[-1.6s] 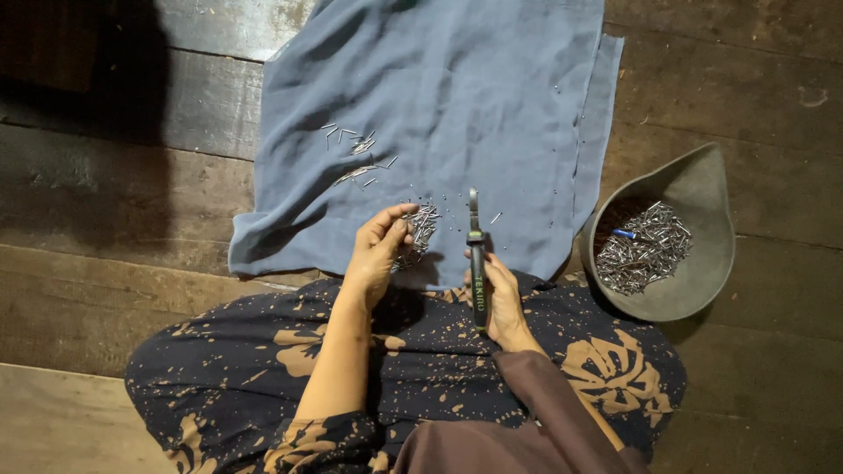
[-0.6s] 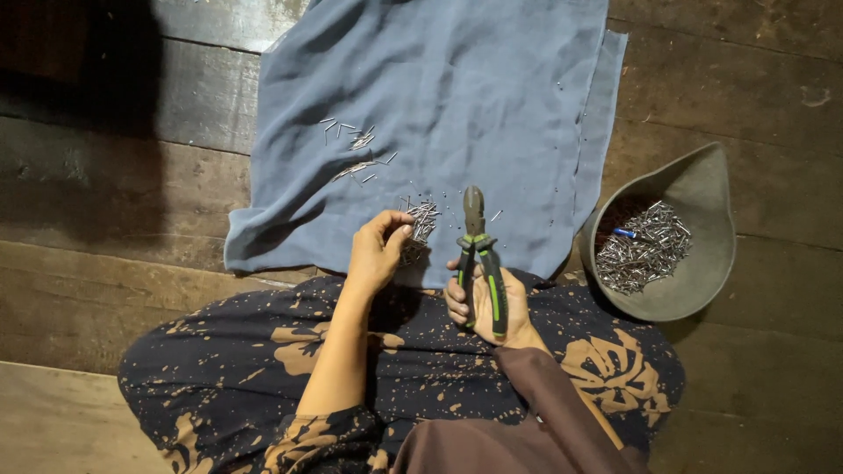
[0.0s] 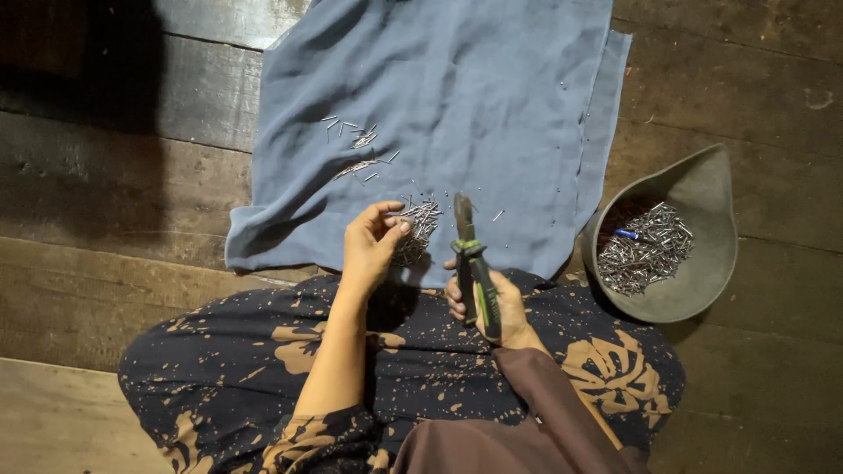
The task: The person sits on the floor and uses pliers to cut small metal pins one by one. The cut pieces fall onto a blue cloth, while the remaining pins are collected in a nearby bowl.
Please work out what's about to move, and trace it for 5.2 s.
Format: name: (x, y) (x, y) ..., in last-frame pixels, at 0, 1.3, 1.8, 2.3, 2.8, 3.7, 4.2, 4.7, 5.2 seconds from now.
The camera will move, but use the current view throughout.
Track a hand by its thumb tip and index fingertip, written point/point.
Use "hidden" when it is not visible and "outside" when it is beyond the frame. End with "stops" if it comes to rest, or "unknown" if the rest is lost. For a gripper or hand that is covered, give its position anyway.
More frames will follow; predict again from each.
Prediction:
black and green cutting pliers: (470, 261) (453, 266) (448, 270) (449, 267) (455, 263) (455, 265) (458, 275) (477, 254) (471, 255)
small metal pin: (402, 217) (405, 212) (412, 216) (419, 221) (433, 220) (444, 225) (451, 228) hidden hidden
left hand: (406, 228)/(403, 206) (402, 217)/(401, 204) (410, 221)/(403, 195) (418, 230)/(413, 201) (436, 225)/(432, 212) (443, 228)/(442, 225) (449, 228)/(452, 230) (375, 183)/(362, 169) (416, 209)/(417, 211)
right hand: (481, 269)/(447, 264) (461, 276)/(446, 265) (454, 283)/(446, 268) (462, 268)/(440, 262) (470, 270)/(443, 268) (454, 273)/(431, 283) (431, 307)/(438, 307) (455, 274)/(453, 268) (448, 278)/(448, 270)

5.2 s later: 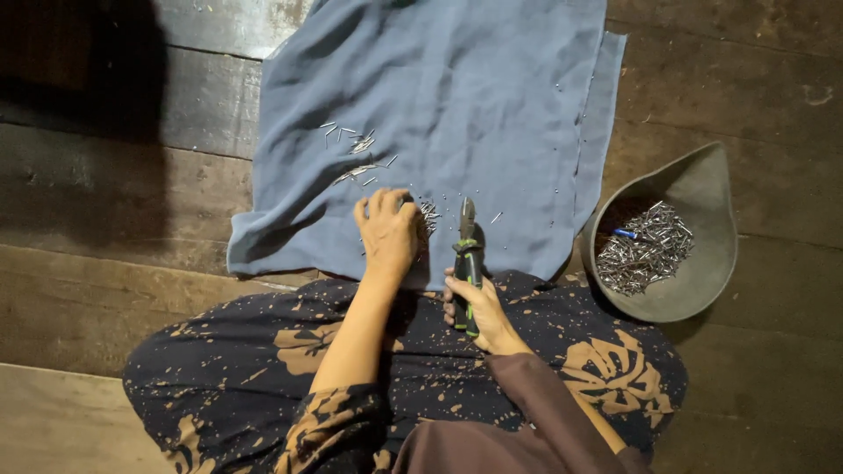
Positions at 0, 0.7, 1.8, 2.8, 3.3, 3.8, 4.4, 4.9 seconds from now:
black and green cutting pliers: (468, 257) (459, 260) (454, 263) (449, 266) (451, 268) (458, 275) (456, 266) (454, 262)
small metal pin: hidden (404, 207) (429, 225) (433, 222) (440, 225) (448, 227) (444, 218) (441, 217)
left hand: (414, 212)/(414, 214) (400, 214)/(402, 205) (431, 234)/(424, 210) (430, 226)/(431, 226) (436, 225)/(436, 225) (447, 226)/(449, 229) (444, 218)/(444, 223) (442, 221)/(441, 218)
right hand: (445, 280)/(446, 272) (460, 276)/(449, 259) (472, 263)/(436, 269) (477, 265)/(429, 283) (437, 284)/(428, 290) (429, 307)/(432, 303) (457, 280)/(442, 287) (459, 276)/(435, 281)

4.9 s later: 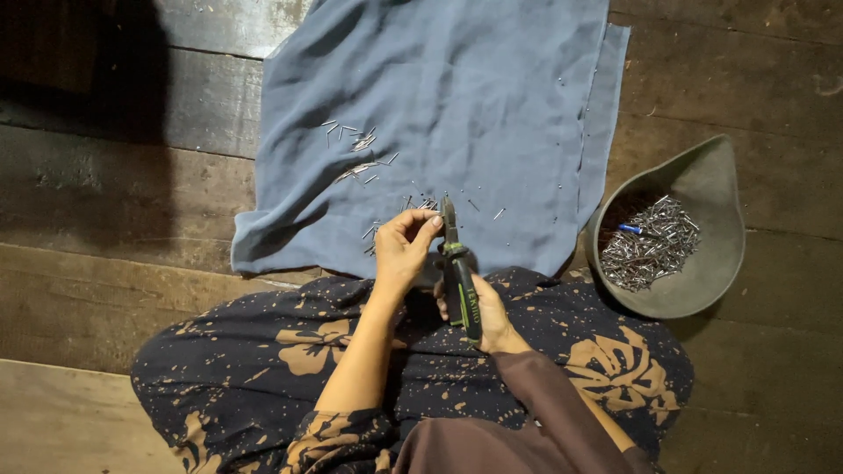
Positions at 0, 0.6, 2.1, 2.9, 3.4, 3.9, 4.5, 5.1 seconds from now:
black and green cutting pliers: (456, 259) (454, 263) (470, 255) (470, 253) (473, 251) (471, 251) (467, 251) (449, 264)
left hand: (442, 218)/(441, 216) (439, 221)/(440, 220) (349, 173)/(332, 164) (398, 244)/(393, 238) (399, 238)/(388, 228) (397, 240)/(392, 236) (394, 226)/(393, 212) (395, 218)/(394, 210)
right hand: (460, 273)/(437, 278) (474, 262)/(432, 260) (447, 279)/(449, 271) (448, 276)/(449, 268) (449, 275)/(452, 267) (448, 277)/(452, 267) (482, 254)/(452, 258) (456, 280)/(451, 260)

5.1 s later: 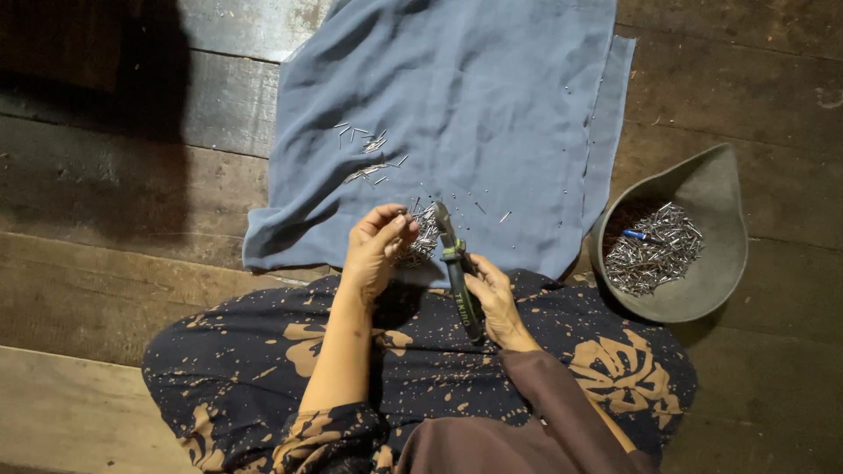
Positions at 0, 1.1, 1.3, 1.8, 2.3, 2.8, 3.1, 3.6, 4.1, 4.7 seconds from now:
small metal pin: (406, 213) (432, 221) (436, 217) (436, 218) (435, 219) (434, 220) (439, 219) stops
left hand: (404, 217)/(403, 209) (435, 231)/(427, 211) (438, 225)/(435, 215) (435, 223)/(436, 220) (434, 224)/(435, 220) (433, 224)/(433, 221) (440, 224)/(439, 219) stops
right hand: (462, 279)/(458, 259) (471, 265)/(445, 267) (474, 262)/(446, 270) (464, 274)/(442, 266) (471, 261)/(434, 273) (482, 261)/(432, 277) (456, 273)/(435, 286) (458, 272)/(436, 281) (443, 287)/(439, 292) (468, 264)/(435, 287)

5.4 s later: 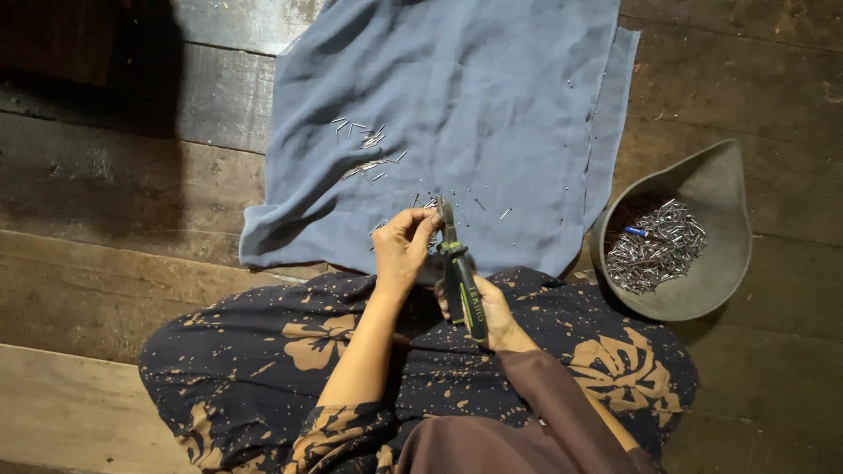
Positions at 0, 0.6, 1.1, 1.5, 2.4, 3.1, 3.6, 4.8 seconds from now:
small metal pin: (439, 215) (441, 217) (456, 218) (450, 215) (429, 216) (437, 217) (439, 217) (447, 214)
right hand: (461, 273)/(442, 282) (481, 261)/(426, 267) (447, 281)/(452, 295) (451, 276)/(449, 275) (452, 280)/(450, 260) (464, 275)/(447, 260) (471, 264)/(441, 277) (472, 261)/(442, 281)

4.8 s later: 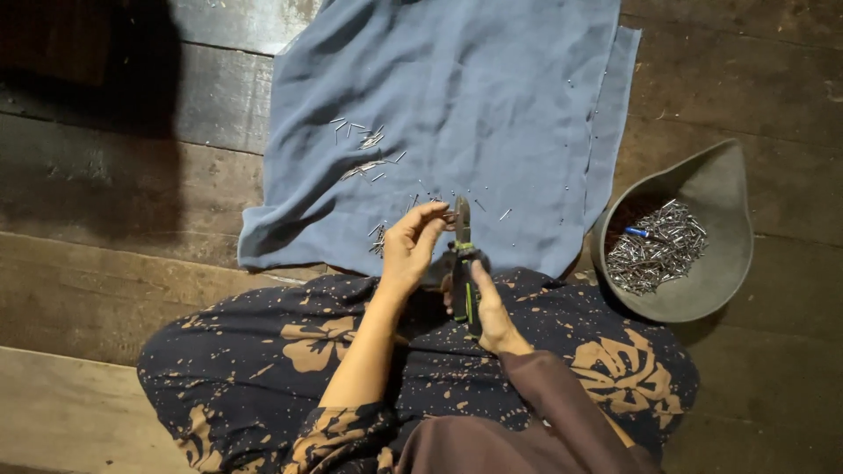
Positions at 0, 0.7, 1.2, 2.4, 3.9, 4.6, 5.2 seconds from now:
small metal pin: (449, 213) (434, 221) (435, 218) (422, 215) (430, 215) (439, 219) (452, 220)
left hand: (442, 219)/(448, 206) (440, 226)/(443, 226) (435, 220)/(439, 224) (421, 217)/(423, 215) (427, 218)/(431, 217) (438, 223)/(438, 223) (448, 221)/(450, 225)
right hand: (474, 261)/(443, 280) (459, 282)/(462, 249) (450, 283)/(450, 250) (449, 288)/(461, 250) (470, 277)/(442, 263) (483, 263)/(436, 270) (435, 298)/(436, 292)

